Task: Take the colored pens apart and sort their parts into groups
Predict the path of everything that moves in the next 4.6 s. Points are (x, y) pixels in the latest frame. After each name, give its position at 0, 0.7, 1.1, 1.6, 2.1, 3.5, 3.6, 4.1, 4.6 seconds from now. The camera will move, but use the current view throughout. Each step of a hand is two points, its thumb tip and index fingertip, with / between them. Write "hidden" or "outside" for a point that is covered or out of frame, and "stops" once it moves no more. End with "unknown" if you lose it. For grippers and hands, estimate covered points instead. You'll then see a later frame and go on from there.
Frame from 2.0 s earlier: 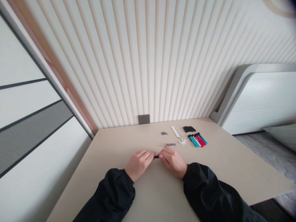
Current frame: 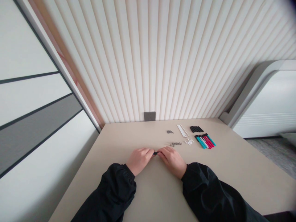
black pen grip section: (156, 153) (159, 152) (161, 149) (166, 144) (174, 149) (180, 128) (178, 129) (182, 124) (203, 127)
small metal spring: hidden hidden hidden (159, 144) (163, 149) (175, 129) (173, 130) (173, 132) hidden
left hand: (154, 155)/(152, 155) (154, 155)/(154, 153) (151, 152)/(153, 152) (148, 150)/(149, 152) (150, 153)/(152, 155) (148, 151)/(149, 153) stops
right hand: (159, 155)/(157, 154) (160, 155)/(159, 151) (163, 151)/(160, 149) (168, 146)/(167, 144) (171, 147)/(167, 145) (178, 129)/(178, 131) (177, 130)/(177, 132) (180, 125)/(180, 125) (204, 127)/(204, 127)

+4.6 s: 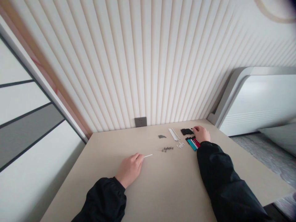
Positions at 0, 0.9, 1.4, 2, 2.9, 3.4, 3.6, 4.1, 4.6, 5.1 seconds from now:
white ink refill: (147, 156) (147, 157) (149, 157) (180, 132) (176, 133) hidden hidden hidden hidden hidden
left hand: (141, 160)/(142, 163) (143, 160)/(143, 162) (144, 160)/(142, 163) (140, 157)/(141, 158) (141, 158)/(140, 161) (141, 158)/(141, 161) (141, 159)/(140, 162) (141, 159)/(141, 161) (141, 159)/(141, 162) (139, 157)/(142, 152)
right hand: (194, 129)/(194, 130) (180, 132)/(176, 129) (157, 158)/(156, 158) (186, 136)/(185, 139) (178, 138)/(177, 142) (175, 138)/(172, 136) (172, 140)/(170, 137) (172, 141)/(170, 138) (172, 141)/(171, 138) (174, 138)/(172, 134)

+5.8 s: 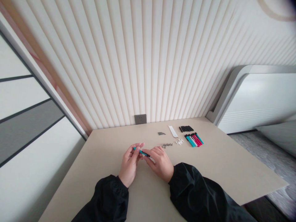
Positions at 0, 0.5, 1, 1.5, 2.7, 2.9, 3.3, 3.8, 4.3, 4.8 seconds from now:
teal pen barrel: (141, 152) (151, 150) (154, 148) (188, 127) (201, 139) stops
small white clicker piece: hidden hidden (148, 154) (150, 154) (153, 160) (153, 161) (157, 162) (184, 142) stops
left hand: (139, 148)/(140, 146) (148, 154)/(151, 155) (150, 155)/(151, 157) (150, 156)/(152, 156) (153, 159)/(152, 162) (153, 160)/(153, 163) (153, 160)/(154, 161) (154, 161)/(155, 165) stops
right hand: (145, 158)/(142, 152) (153, 152)/(150, 148) (157, 147)/(155, 144) (189, 129)/(187, 124) (154, 166)/(148, 162) (155, 163)/(151, 160) (160, 163)/(159, 162) (186, 144)/(185, 144) (186, 143)/(183, 143) (175, 155)/(171, 154)

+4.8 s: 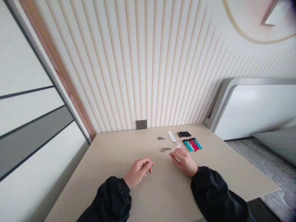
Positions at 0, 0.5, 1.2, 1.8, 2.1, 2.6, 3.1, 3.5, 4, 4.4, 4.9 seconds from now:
left hand: (152, 163)/(154, 167) (135, 169)/(139, 166) (140, 166)/(141, 167) (139, 165)/(141, 167) (140, 165)/(140, 168) (140, 165)/(140, 168) (140, 165)/(140, 168) (143, 161)/(139, 167) stops
right hand: (173, 157)/(170, 157) (147, 167)/(143, 167) (142, 170)/(140, 172) (143, 167)/(140, 168) (143, 167)/(139, 169) (144, 168)/(139, 169) (145, 168)/(140, 169) (152, 156)/(147, 154) (181, 136)/(180, 136) (180, 136)/(181, 136) (178, 133)/(178, 134)

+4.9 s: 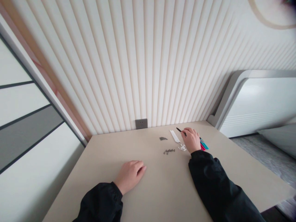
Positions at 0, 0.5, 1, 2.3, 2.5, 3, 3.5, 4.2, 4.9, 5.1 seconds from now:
black pen grip section: (180, 131) (142, 161) (142, 160) (143, 160) (146, 164) (146, 166) (146, 166) (146, 166) (147, 163) (146, 163)
small metal spring: hidden hidden hidden (163, 140) (153, 157) (152, 161) (152, 161) hidden hidden hidden
left hand: (144, 167)/(140, 174) (145, 162)/(147, 158) (143, 159)/(144, 159) (147, 163)/(146, 165) (149, 166)/(148, 168) (150, 167)/(148, 170) (151, 168)/(149, 171) (151, 167)/(150, 169) (149, 166)/(150, 164) (149, 165)/(150, 164)
right hand: (183, 133)/(181, 133) (148, 165)/(147, 164) (169, 135)/(167, 135) (166, 142)/(164, 142) (157, 158)/(153, 158) (154, 164)/(150, 161) (156, 162)/(151, 160) (160, 157)/(154, 153) (176, 140)/(176, 141) (177, 140)/(176, 140)

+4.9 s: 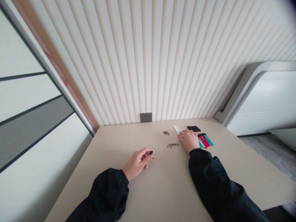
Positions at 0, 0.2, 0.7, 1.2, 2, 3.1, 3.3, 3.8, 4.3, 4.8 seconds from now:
white ink refill: (176, 130) (176, 131) (176, 131) (176, 132) (170, 131) (156, 149) (156, 149) (155, 152) (153, 152) (143, 143)
left hand: (152, 156)/(153, 155) (152, 156)/(153, 155) (152, 156)/(153, 155) (152, 156)/(153, 156) (153, 156)/(154, 155) (154, 157)/(154, 158) (154, 157)/(154, 158) (153, 158)/(154, 158) (153, 158)/(154, 159) (146, 148)/(148, 148)
right hand: (180, 135)/(180, 135) (181, 134)/(180, 134) (184, 134)/(183, 137) (183, 135)/(183, 137) (173, 135)/(170, 135) (159, 150)/(155, 146) (160, 149)/(156, 145) (156, 152)/(155, 155) (155, 154)/(154, 154) (179, 141)/(177, 140)

